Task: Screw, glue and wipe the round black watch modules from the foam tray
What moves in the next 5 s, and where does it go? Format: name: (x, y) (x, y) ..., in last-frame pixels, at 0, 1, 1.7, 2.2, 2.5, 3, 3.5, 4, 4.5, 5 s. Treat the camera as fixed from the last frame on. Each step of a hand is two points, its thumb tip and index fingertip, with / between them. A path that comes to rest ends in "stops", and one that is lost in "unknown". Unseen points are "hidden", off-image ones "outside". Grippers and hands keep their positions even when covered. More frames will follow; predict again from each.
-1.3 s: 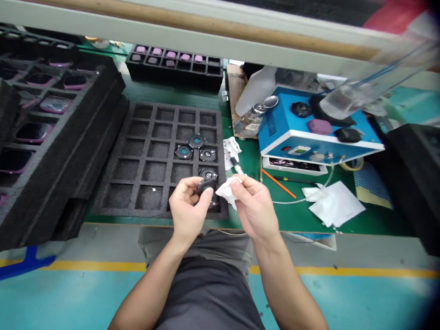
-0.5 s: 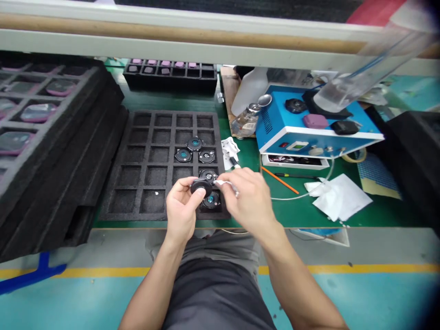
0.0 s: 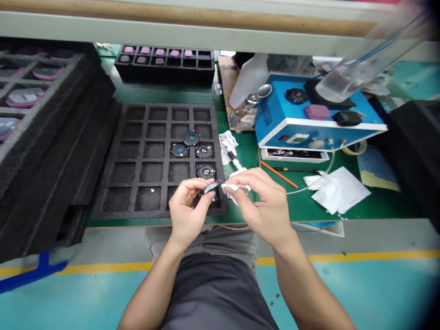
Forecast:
round black watch module: (212, 186) (204, 192) (203, 188) (203, 186) (198, 182) (199, 185) (208, 185) (206, 185) (209, 189) (206, 189)
small white wipe: (234, 188) (221, 191) (219, 189) (232, 181) (232, 185) (228, 185) (221, 179) (237, 189) (225, 187) (223, 188)
left hand: (214, 192)/(207, 189) (213, 192)/(207, 193) (214, 191)/(202, 192) (207, 189)/(194, 187) (201, 184)/(189, 182) (203, 185)/(198, 175) (212, 190)/(210, 180) (211, 190)/(199, 187) (214, 194)/(210, 193) (209, 193)/(209, 192)
right hand: (228, 186)/(223, 190) (214, 185)/(208, 188) (212, 186)/(205, 189) (219, 174)/(216, 178) (221, 179)/(217, 183) (219, 180)/(215, 183) (220, 177)/(217, 184) (230, 182)/(228, 188) (223, 181)/(215, 186) (213, 184)/(211, 188)

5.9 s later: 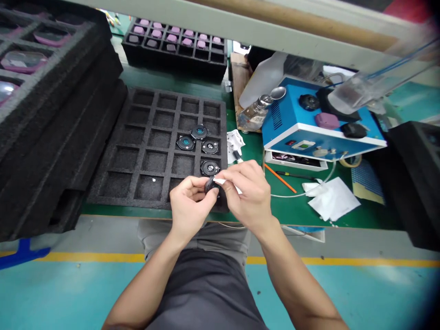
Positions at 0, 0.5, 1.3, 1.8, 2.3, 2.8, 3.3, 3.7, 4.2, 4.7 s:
small white wipe: (225, 183) (229, 192) (230, 180) (223, 182) (234, 181) (238, 184) (239, 187) (225, 185) (231, 187) (220, 191)
left hand: (219, 190)/(212, 184) (222, 193)/(221, 188) (213, 189)/(209, 178) (217, 189)/(213, 177) (221, 188)/(216, 177) (217, 189)/(205, 181) (223, 190)/(218, 185) (219, 190)/(215, 187) stops
right hand: (225, 177)/(215, 180) (220, 188)/(216, 193) (226, 177)/(221, 180) (224, 177)/(216, 178) (225, 175)/(219, 179) (238, 176)/(234, 178) (237, 184)/(233, 182) (223, 183)/(214, 185) (220, 185)/(214, 188) (219, 187)/(213, 189)

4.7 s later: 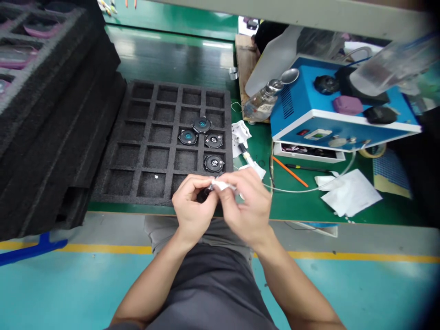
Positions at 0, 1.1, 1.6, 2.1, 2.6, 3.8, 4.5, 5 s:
round black watch module: (212, 187) (214, 184) (209, 176) (213, 181) (212, 182) (199, 173) (208, 172) (210, 163)
small white wipe: (223, 186) (245, 179) (247, 174) (241, 173) (245, 179) (212, 195) (227, 170) (236, 190)
orange stick tool: (290, 172) (290, 172) (290, 172) (290, 172) (290, 172) (290, 172) (290, 172) (276, 156)
left hand: (218, 187)/(216, 185) (221, 185)/(212, 188) (216, 180)/(207, 165) (220, 183)/(214, 178) (220, 181)/(208, 173) (207, 171)/(193, 168) (217, 173)/(202, 164) (217, 162)/(202, 156)
right hand: (222, 183)/(216, 185) (239, 172)/(235, 176) (244, 164)/(239, 167) (242, 171)/(233, 171) (240, 172)/(234, 174) (211, 190)/(207, 195) (228, 164)/(227, 164) (284, 158)/(277, 158)

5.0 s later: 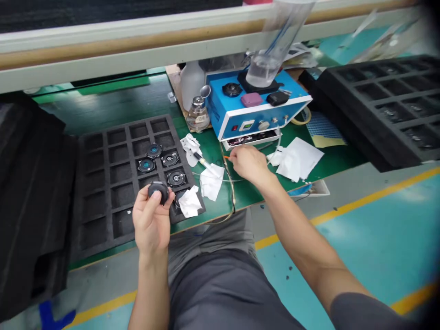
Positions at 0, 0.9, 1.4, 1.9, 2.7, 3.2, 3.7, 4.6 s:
round black watch module: (158, 192) (162, 193) (163, 193) (170, 193) stops
larger white wipe: (212, 182) (212, 182) (212, 180) (190, 186) (187, 187) (186, 188) stops
orange stick tool: (228, 158) (232, 177) (208, 188) hidden hidden hidden hidden (228, 190)
left hand: (161, 191)/(152, 188) (166, 190)/(161, 187) (167, 190)/(161, 186) (173, 190)/(167, 187) (177, 192)/(169, 188) (177, 193)/(169, 192) (172, 191)/(166, 193) (175, 191)/(166, 193)
right hand: (235, 157)/(232, 158) (235, 180)/(227, 174) (217, 191)/(206, 181) (202, 194)/(190, 191) (198, 195)/(186, 194) (197, 196)/(187, 194) (197, 198)/(189, 196) (196, 195)/(185, 197)

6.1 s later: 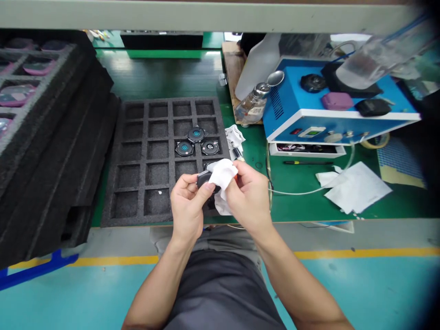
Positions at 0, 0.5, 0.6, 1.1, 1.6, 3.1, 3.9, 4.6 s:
round black watch module: (206, 180) (211, 188) (212, 187) (211, 188) (214, 193) (218, 180) (208, 175) (216, 185)
small white wipe: (222, 204) (222, 204) (222, 204) (222, 204) (222, 204) (222, 204) (222, 204) (227, 176)
larger white wipe: (223, 173) (237, 167) (250, 165) (246, 180) (241, 178) (254, 166) stops
orange stick tool: hidden (252, 170) hidden hidden hidden (290, 179) (289, 180) (287, 182)
left hand: (218, 182)/(201, 181) (217, 185)/(205, 183) (216, 184)/(204, 181) (217, 185)/(205, 181) (220, 188)/(219, 181) (213, 186)/(212, 172) (213, 179)/(201, 168) (230, 190)/(221, 173)
right hand: (223, 175)/(219, 181) (236, 164)/(235, 169) (244, 164)/(242, 168) (241, 185)/(238, 188) (240, 181)/(235, 184) (281, 183)/(281, 171) (272, 188)/(269, 174) (219, 177)/(219, 178)

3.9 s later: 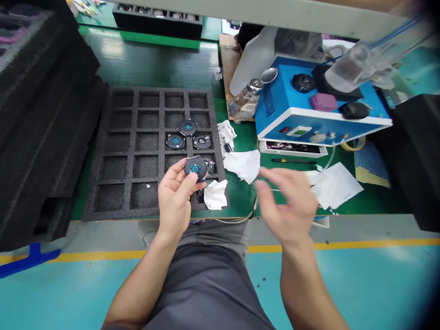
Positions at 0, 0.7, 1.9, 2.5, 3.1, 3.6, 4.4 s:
round black watch module: (195, 169) (203, 180) (199, 173) (198, 171) (199, 173) (205, 175) (207, 175)
small white wipe: (215, 194) (213, 170) (263, 60) (200, 172) (211, 176) (216, 166) (223, 173)
left hand: (199, 173)/(188, 162) (216, 184)/(208, 167) (207, 179)/(194, 163) (212, 184)/(199, 163) (209, 186)/(197, 164) (213, 188)/(202, 164) (217, 191)/(202, 165)
right hand: (257, 183)/(254, 170) (206, 172)/(206, 172) (258, 69)/(261, 70) (198, 174)/(201, 177) (208, 173)/(210, 178) (210, 165)/(211, 170) (219, 173)/(222, 177)

